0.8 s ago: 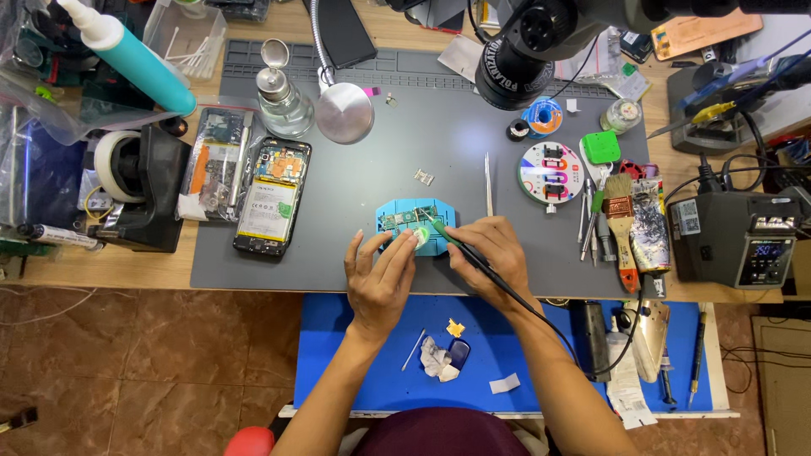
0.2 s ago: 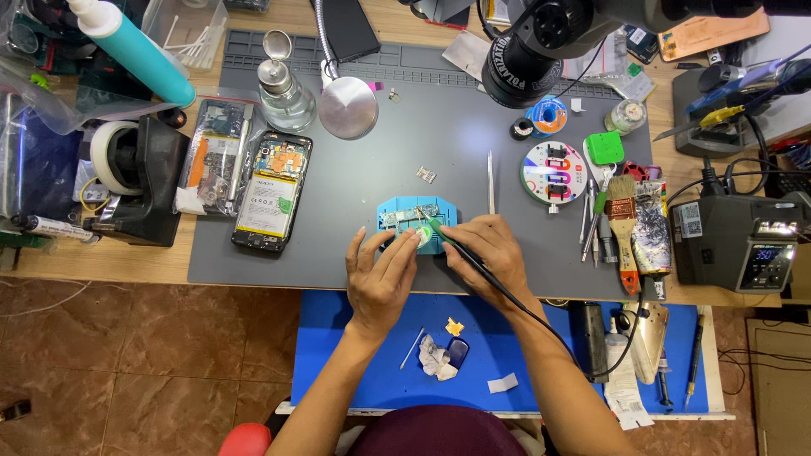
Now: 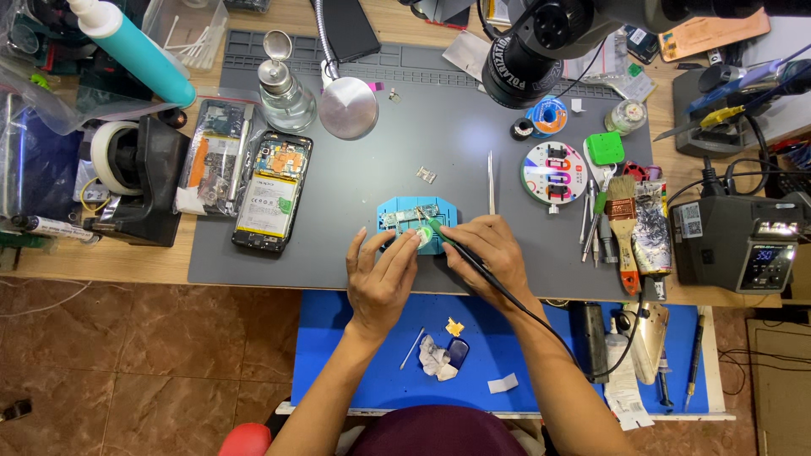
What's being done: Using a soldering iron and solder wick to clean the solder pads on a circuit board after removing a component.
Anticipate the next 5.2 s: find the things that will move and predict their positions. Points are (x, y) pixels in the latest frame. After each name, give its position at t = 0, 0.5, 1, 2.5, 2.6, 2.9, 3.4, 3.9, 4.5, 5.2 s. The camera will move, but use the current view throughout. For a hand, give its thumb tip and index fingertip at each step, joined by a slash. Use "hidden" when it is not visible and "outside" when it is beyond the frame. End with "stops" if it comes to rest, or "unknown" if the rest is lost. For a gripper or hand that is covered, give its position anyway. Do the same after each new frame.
green and black soldering iron: (463, 252) (463, 254) (463, 254) (464, 256) (464, 256) (465, 258) (493, 255) (687, 298) (524, 259) (480, 251)
small green-white solder wick spool: (422, 236) (425, 238) (425, 238) (426, 242) (426, 242) (426, 244) (427, 250) (442, 256) (434, 242) (434, 238)
left hand: (412, 249)/(418, 236) (414, 249)/(420, 237) (414, 251)/(420, 238) (414, 255)/(420, 241) (413, 255)/(421, 241) (415, 256)/(422, 243) (417, 260)/(424, 249) (430, 268)/(442, 263) (419, 253)/(430, 246) (422, 251)/(434, 240)
right hand: (446, 241)/(441, 229) (446, 243)/(442, 233) (446, 244)/(442, 234) (448, 247)/(445, 239) (449, 247)/(446, 239) (449, 247)/(445, 239) (474, 247)/(472, 239) (681, 288)/(673, 279) (500, 246)/(508, 230) (463, 245)/(464, 231)

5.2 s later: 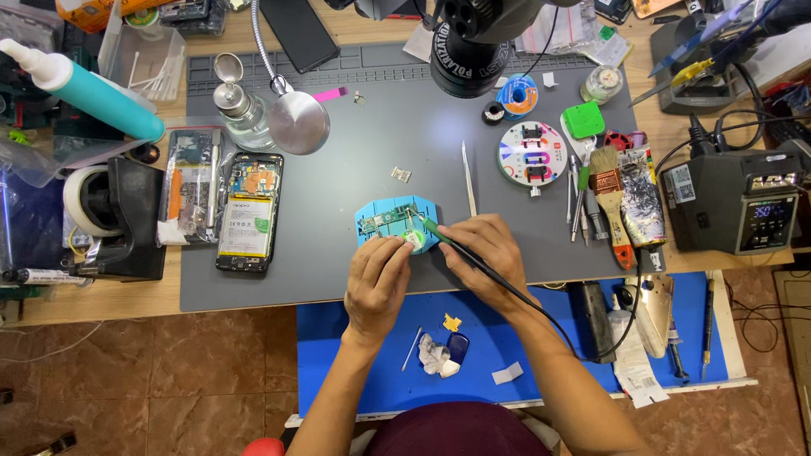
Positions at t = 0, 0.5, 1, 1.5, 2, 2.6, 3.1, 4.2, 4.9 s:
green and black soldering iron: (457, 248) (454, 249) (453, 250) (451, 250) (452, 251) (453, 252) (456, 251) (455, 252) (521, 251)
small green-white solder wick spool: (413, 239) (412, 239) (413, 239) (411, 237) (412, 237) (412, 236) (412, 238) (412, 234) (430, 249)
right hand: (440, 244)/(438, 230) (441, 245)/(436, 234) (439, 245)/(435, 237) (439, 244)/(434, 235) (439, 244)/(435, 235) (440, 244)/(435, 236) (442, 246)/(438, 239) (441, 245)/(435, 236) (500, 240)/(504, 227)

